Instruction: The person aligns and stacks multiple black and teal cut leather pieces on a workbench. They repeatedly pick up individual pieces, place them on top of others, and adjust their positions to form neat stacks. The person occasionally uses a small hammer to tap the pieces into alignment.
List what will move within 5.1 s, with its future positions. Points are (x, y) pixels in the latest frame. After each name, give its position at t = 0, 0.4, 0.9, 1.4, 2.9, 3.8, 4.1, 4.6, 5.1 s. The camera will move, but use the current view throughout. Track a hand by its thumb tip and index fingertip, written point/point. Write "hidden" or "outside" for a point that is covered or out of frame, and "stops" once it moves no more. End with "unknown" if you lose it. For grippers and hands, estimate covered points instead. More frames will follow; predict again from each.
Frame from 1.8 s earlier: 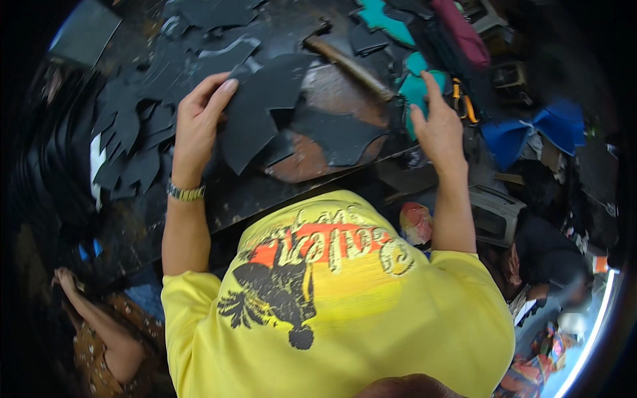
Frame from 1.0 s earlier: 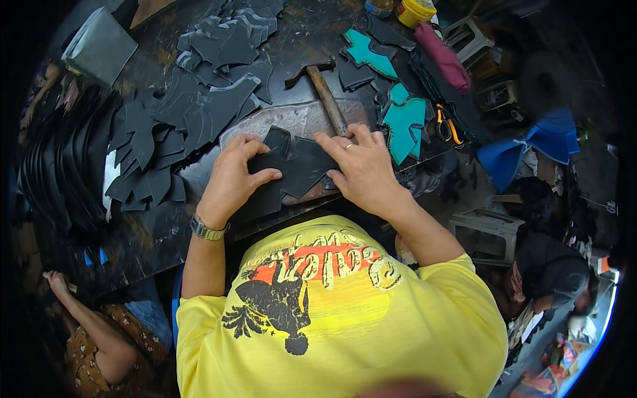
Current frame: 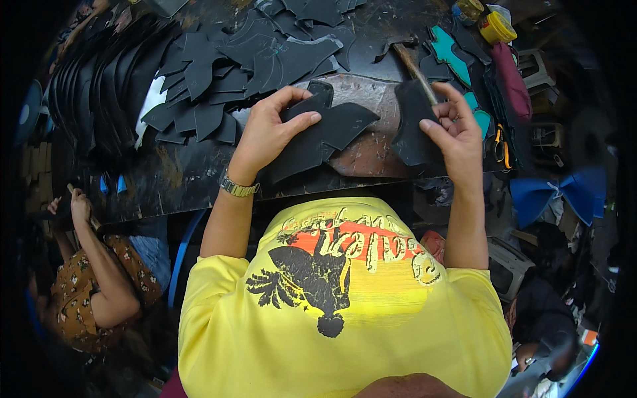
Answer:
black wing-shaped leather piece: (320, 137) (341, 144) (318, 157) hidden hidden hidden hidden hidden hidden
curved black and teal leather piece: (413, 124) (406, 104) (362, 143) (424, 10) (422, 18) (422, 18) (422, 18) (422, 18) hidden
curved black leather piece: (320, 94) (345, 101) (358, 99) (350, 115) hidden hidden hidden hidden hidden
notched teal and black leather piece: (482, 121) (482, 121) (482, 121) (482, 121) (482, 121) (519, 135) (529, 147) (459, 139) (394, 145)
notched teal and black leather piece: (471, 100) (471, 100) (471, 100) (471, 100) (471, 100) (477, 130) (473, 130) (484, 134) (470, 126)
left hand: (317, 118)/(310, 102) (336, 115)/(332, 105) (345, 114)/(345, 84) (335, 117)/(327, 81) (346, 126)/(353, 110) (451, 126)/(454, 112) (443, 134)/(458, 106) (426, 94)/(423, 79) (363, 123)/(374, 98)
right hand: (414, 127)/(426, 85) (404, 121)/(411, 88) (375, 142)/(363, 83) (430, 10)/(433, 0) (468, 121)/(471, 84) (501, 157)/(525, 127) (520, 159)/(546, 151) (454, 170)/(461, 145) (467, 154)/(481, 122)

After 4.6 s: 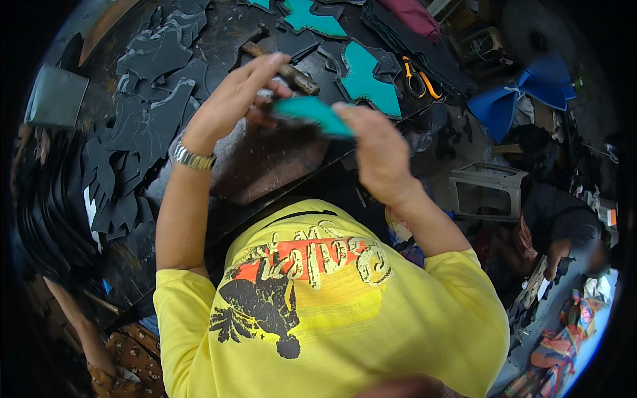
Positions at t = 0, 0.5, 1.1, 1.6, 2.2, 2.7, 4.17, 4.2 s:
notched teal and black leather piece: (314, 114) (274, 150) (266, 150) (222, 145) (214, 101) stops
notched teal and black leather piece: (368, 82) (363, 78) (429, 46) (247, 129) (235, 98) stops
black wing-shaped leather piece: hidden hidden (357, 64) (357, 64) (354, 63) (365, 58) (427, 52) (427, 52)
curved black leather piece: hidden hidden (365, 93) (365, 93) (365, 93) (365, 93) (377, 76) (377, 76)
left hand: (284, 79)/(285, 62) (246, 141)/(245, 112) (239, 149)/(237, 122) (269, 192)/(266, 168) (230, 142)/(227, 135) (258, 153)/(255, 141) (363, 85)/(362, 46) (361, 85)/(362, 46)
right hand: (356, 138)/(340, 112) (380, 107)/(377, 67) (436, 75)/(448, 56) (303, 159)/(281, 122) (372, 79)/(376, 48) (399, 61)/(401, 44) (444, 87)/(443, 62) (445, 88)/(444, 63)

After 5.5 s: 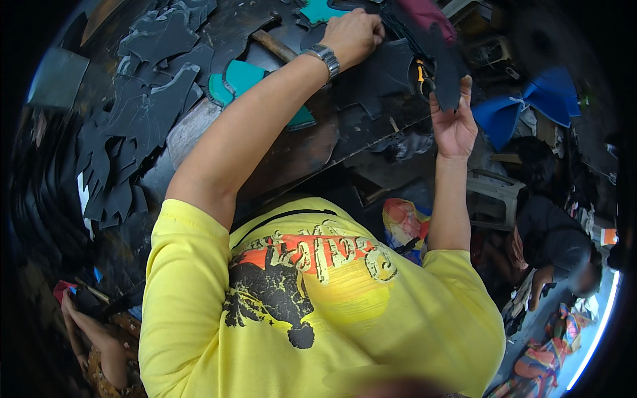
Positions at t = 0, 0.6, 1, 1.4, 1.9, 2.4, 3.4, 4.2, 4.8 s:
notched teal and black leather piece: (247, 80) (247, 80) (236, 110) (231, 102) stops
black wing-shaped leather piece: (444, 66) (356, 78) (356, 78) (283, 61) (270, 152) (293, 179) (301, 164) (282, 171) (271, 161)
curved black leather piece: (315, 39) (199, 188) (219, 186) (213, 131) (201, 147) (219, 154) (205, 155) (218, 159) (227, 150)
curved black leather piece: (373, 80) (304, 165) (268, 172) stops
left hand: (376, 37)/(376, 32) (202, 152)/(209, 141) (223, 152)/(224, 130) (243, 172)/(240, 147) (238, 193)/(223, 155) (233, 178)/(218, 153) (219, 176)/(218, 157) (234, 180)/(225, 178) (239, 171)/(224, 174)
right hand: (463, 106)/(467, 78) (342, 144)/(331, 117) (299, 131)/(278, 99) (318, 86)/(297, 51) (298, 149)/(274, 104) (301, 164)/(278, 121) (300, 152)/(278, 111) (281, 142)/(279, 122) (272, 134)/(266, 120)

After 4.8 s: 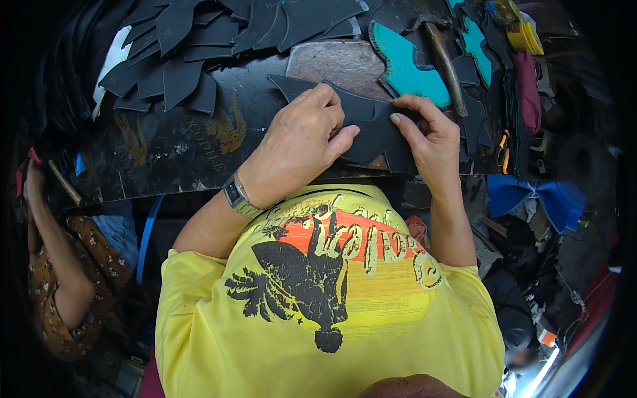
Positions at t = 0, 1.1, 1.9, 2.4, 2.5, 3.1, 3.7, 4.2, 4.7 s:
black wing-shaped leather piece: (376, 139) (361, 145) (346, 145) (362, 143) (361, 141) (354, 167) (342, 176) (351, 145) (350, 140)
curved black leather piece: (343, 101) (334, 107) (341, 106) (327, 99) (331, 100) (346, 137) (331, 138) (333, 111) (244, 115)
curved black leather piece: (418, 162) (418, 162) (418, 162) (418, 162) (418, 162) (435, 142) (413, 132) (405, 117) (402, 113)
left hand: (352, 132)/(332, 124) (344, 147)/(320, 147) (314, 135)/(325, 119) (322, 153)/(336, 118) (315, 157)/(325, 112) (345, 147)/(349, 126) (344, 146)/(340, 135) (352, 115)/(352, 95) (355, 109)/(356, 97)
right hand: (395, 118)/(397, 102) (378, 128)/(376, 108) (355, 163)/(344, 141) (412, 151)/(417, 124) (449, 133)/(463, 111) (444, 143)/(455, 115) (421, 105)/(434, 57) (395, 131)/(408, 90) (394, 131)/(404, 91)

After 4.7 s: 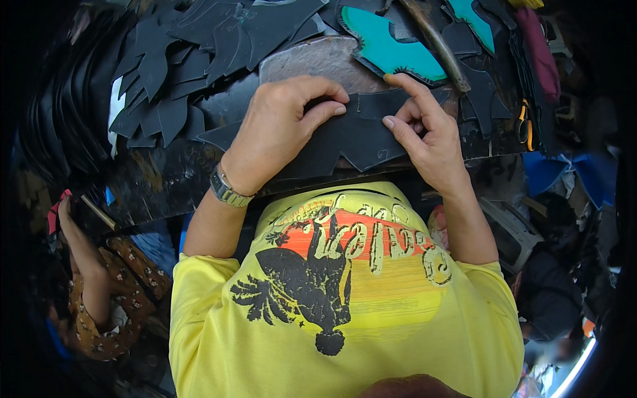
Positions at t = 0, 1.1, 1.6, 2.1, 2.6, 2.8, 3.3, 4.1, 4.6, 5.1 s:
black wing-shaped leather piece: (340, 141) (336, 138) (335, 137) (336, 138) (337, 141) (342, 142) (333, 164) (349, 160) (353, 161) (354, 156)
curved black leather piece: (231, 137) (225, 112) (226, 114) (227, 113) (218, 119) hidden hidden hidden hidden hidden
curved black leather piece: (383, 104) (382, 107) (381, 107) (382, 106) (383, 105) (397, 102) (395, 96) (383, 87) (386, 74) (389, 71)
left hand: (337, 109)/(337, 97) (335, 102)/(339, 89) (338, 104)/(345, 93) (353, 105)/(340, 90) (350, 111)/(363, 87) (354, 121)/(380, 100) (356, 135)/(373, 108) (362, 133)/(381, 110) (360, 137)/(385, 94) (366, 129)/(390, 93)
right hand: (389, 123)/(389, 78) (386, 129)/(386, 80) (385, 129)/(386, 80) (382, 137)/(387, 75) (387, 136)/(389, 76) (392, 140)/(393, 78) (393, 150)/(388, 113) (392, 139)/(406, 95) (388, 136)/(407, 87) (399, 138)/(428, 87)

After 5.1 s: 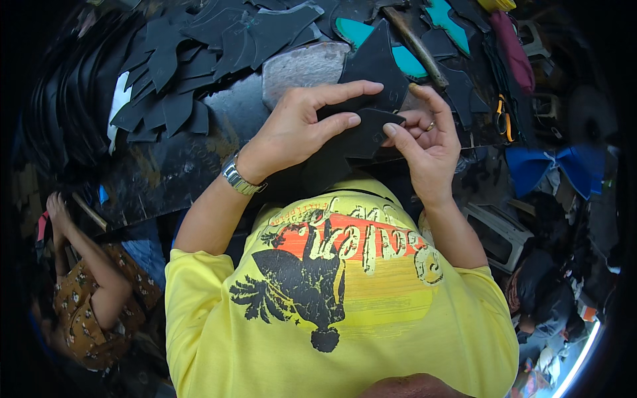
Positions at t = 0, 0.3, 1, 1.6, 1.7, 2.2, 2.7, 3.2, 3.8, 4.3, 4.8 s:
small wooden-handled hammer: (415, 45) (415, 45) (415, 45) (415, 45) (415, 45) (415, 45) (415, 45) (415, 45) (415, 45) (410, 35) (440, 14)
black wing-shaped leather piece: (346, 145) (348, 148) (354, 154) (337, 136) (337, 134) (338, 137) (339, 135) stops
curved black leather piece: hidden hidden hidden (227, 126) (229, 119) (238, 116) (242, 113) (240, 114) (248, 114) (243, 122) (298, 110)
curved black leather piece: (375, 70) (377, 69) (382, 80) (399, 113) (394, 112) (382, 106) (401, 104) (406, 105) (403, 105) (397, 104) (390, 108)
left hand: (357, 120)/(377, 87) (358, 125)/(375, 87) (360, 131)/(385, 105) (328, 124)/(337, 89) (326, 120)/(338, 96) (327, 122)/(344, 108) (331, 121)/(341, 109) (333, 118)/(340, 102) (344, 107)/(342, 90) (351, 103)/(339, 88) (312, 117)/(304, 90)
right hand: (387, 128)/(410, 82) (386, 127)/(420, 78) (390, 122)/(386, 110) (398, 154)/(394, 158) (400, 172)/(396, 174) (376, 121)/(371, 101) (348, 143)/(358, 95) (359, 140)/(358, 105) (378, 128)/(372, 104) (421, 48)/(411, 18) (437, 24)/(440, 8)

